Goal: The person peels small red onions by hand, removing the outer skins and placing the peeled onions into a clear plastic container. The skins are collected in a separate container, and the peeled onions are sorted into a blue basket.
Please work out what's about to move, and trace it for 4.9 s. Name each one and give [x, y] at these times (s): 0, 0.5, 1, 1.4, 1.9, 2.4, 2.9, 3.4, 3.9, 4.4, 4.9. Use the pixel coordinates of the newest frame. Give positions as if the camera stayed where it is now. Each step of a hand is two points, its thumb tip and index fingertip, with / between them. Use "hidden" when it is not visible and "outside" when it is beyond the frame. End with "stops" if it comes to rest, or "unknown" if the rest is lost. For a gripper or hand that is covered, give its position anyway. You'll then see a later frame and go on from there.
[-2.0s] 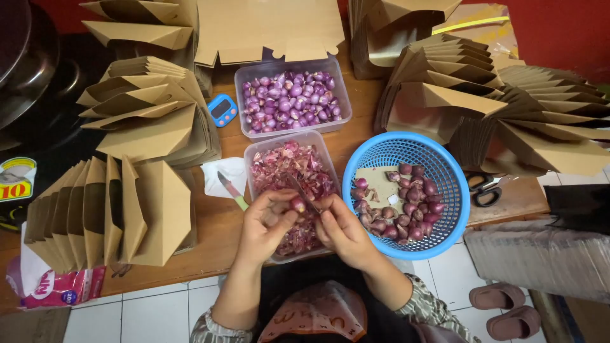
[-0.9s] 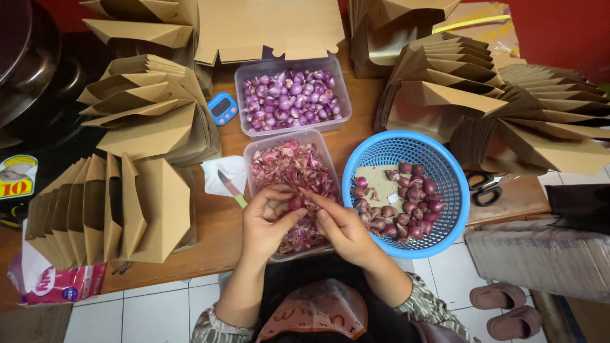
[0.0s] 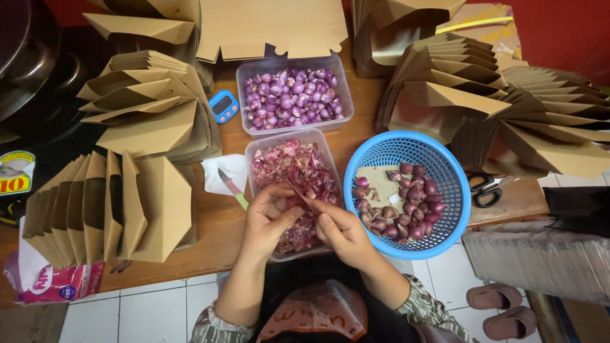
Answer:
paring knife with red handle: [306, 200] [309, 201] [308, 206] [313, 203] [308, 201] [304, 209] [309, 207] [323, 191] [302, 211] [304, 208] [306, 208]
left hand: [300, 209]/[290, 192] [304, 206]/[290, 193] [287, 214]/[290, 192] [294, 212]/[291, 186] [292, 210]/[288, 191] [295, 209]/[286, 196] [296, 212]/[286, 196] [284, 203]/[279, 190] [303, 216]/[288, 193] stops
right hand: [323, 215]/[303, 204] [326, 212]/[308, 197] [327, 214]/[310, 200] [330, 210]/[314, 195] [318, 217]/[311, 195] [313, 215]/[294, 195] [321, 213]/[302, 200] [336, 201]/[322, 187] [317, 215]/[298, 194] [313, 220]/[294, 197] [320, 213]/[299, 199]

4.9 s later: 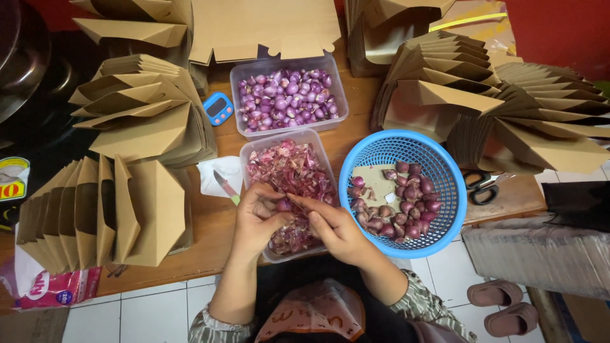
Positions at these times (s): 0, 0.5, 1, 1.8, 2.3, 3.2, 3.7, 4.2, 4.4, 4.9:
paring knife with red handle: [301, 209] [304, 208] [320, 195] [305, 205] [305, 206] [328, 191] [305, 208] [302, 209] [302, 209] [305, 203]
left hand: [294, 215]/[277, 197] [292, 213]/[278, 197] [291, 211]/[282, 194] [290, 208]/[283, 194] [290, 210]/[286, 195] [283, 206]/[281, 190] [294, 210]/[286, 192] [291, 211]/[284, 200] stops
right hand: [315, 214]/[294, 200] [317, 214]/[297, 199] [330, 202]/[313, 187] [318, 212]/[298, 199] [319, 214]/[298, 199] [344, 200]/[330, 183] [315, 218]/[301, 194] [318, 218]/[297, 202] [313, 216]/[291, 197] [319, 214]/[300, 198]

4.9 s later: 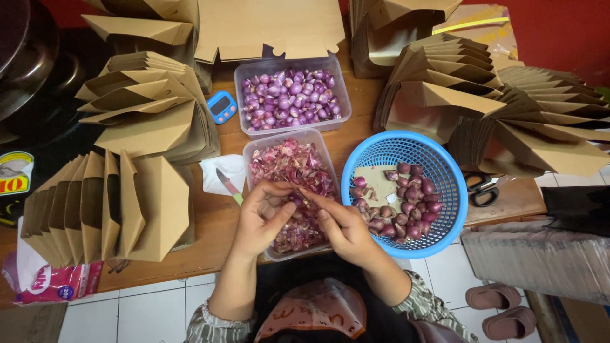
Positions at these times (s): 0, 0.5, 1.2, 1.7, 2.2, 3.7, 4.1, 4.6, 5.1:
paring knife with red handle: [309, 202] [317, 196] [312, 195] [306, 204] [305, 206] [316, 191] [333, 184] [302, 199] [314, 194]
right hand: [323, 213]/[304, 197] [333, 206]/[314, 191] [323, 207]/[309, 189] [315, 215]/[293, 192] [318, 215]/[294, 196] [334, 204]/[315, 187] [340, 195]/[326, 176] [317, 214]/[298, 191] [327, 206]/[308, 189]

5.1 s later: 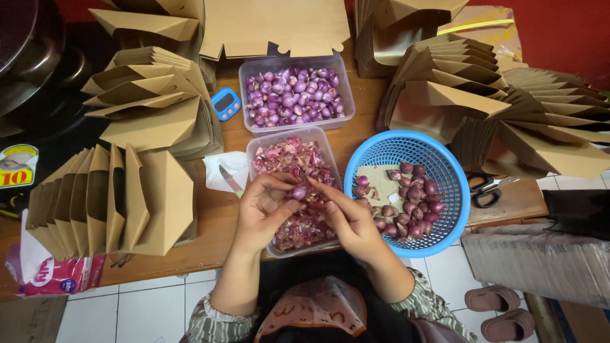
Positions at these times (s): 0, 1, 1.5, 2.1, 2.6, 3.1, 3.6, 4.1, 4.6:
small red onion: [299, 192] [289, 200] [297, 195] [294, 194] [295, 194] [299, 193] stops
paring knife with red handle: [318, 191] [330, 185] [313, 202] [305, 201] [309, 201] [310, 205] [310, 205] [323, 199] [310, 200]
left hand: [297, 202]/[289, 187] [280, 207]/[285, 190] [297, 205]/[291, 186] [293, 201]/[290, 185] [296, 204]/[293, 186] stops
right hand: [331, 204]/[313, 187] [340, 196]/[326, 175] [320, 214]/[309, 190] [319, 215]/[303, 195] [323, 215]/[303, 190] [326, 218]/[306, 192] [326, 220]/[306, 192] [335, 208]/[313, 192] [328, 215]/[309, 195]

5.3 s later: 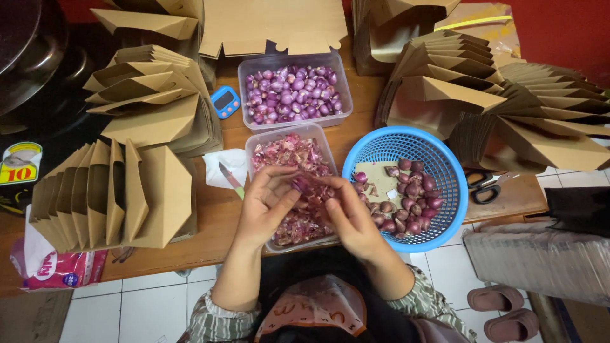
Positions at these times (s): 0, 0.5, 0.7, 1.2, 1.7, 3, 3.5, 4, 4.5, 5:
small red onion: [300, 184] [297, 181] [296, 183] [296, 185] [293, 188] [293, 185] [291, 187] [293, 191] [292, 193] [287, 191]
paring knife with red handle: [322, 191] [304, 191] [305, 188] [313, 185] [310, 193] [311, 189] [302, 193] [315, 190] [313, 192] [327, 184]
left hand: [297, 193]/[292, 171] [293, 193]/[287, 176] [293, 192]/[286, 178] [293, 191]/[288, 176] [290, 195]/[288, 178] [295, 191]/[290, 172] [296, 194]/[288, 178] [293, 199]/[292, 179] [299, 201]/[294, 188] [286, 198]/[282, 181]
right hand: [330, 200]/[317, 178] [324, 204]/[305, 179] [322, 202]/[302, 176] [331, 199]/[311, 185] [325, 205]/[307, 186] [330, 203]/[309, 184] [319, 209]/[304, 187] [331, 200]/[312, 185] [329, 203]/[309, 188] [338, 192]/[319, 174]

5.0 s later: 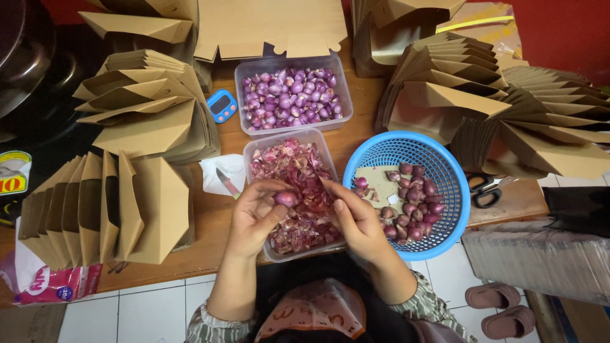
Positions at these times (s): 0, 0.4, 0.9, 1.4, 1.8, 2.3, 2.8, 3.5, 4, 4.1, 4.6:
paring knife with red handle: [328, 191] [310, 204] [309, 204] [304, 206] [305, 203] [307, 203] [320, 197] [306, 203] [304, 203] [304, 202] [317, 191]
right hand: [339, 200]/[320, 182] [320, 218]/[304, 193] [321, 220]/[301, 195] [318, 216]/[297, 191] [320, 217]/[301, 198] [322, 214]/[303, 194] [333, 208]/[315, 190] [323, 216]/[302, 196] [318, 211]/[295, 191] [320, 213]/[299, 195] [330, 203]/[311, 183]

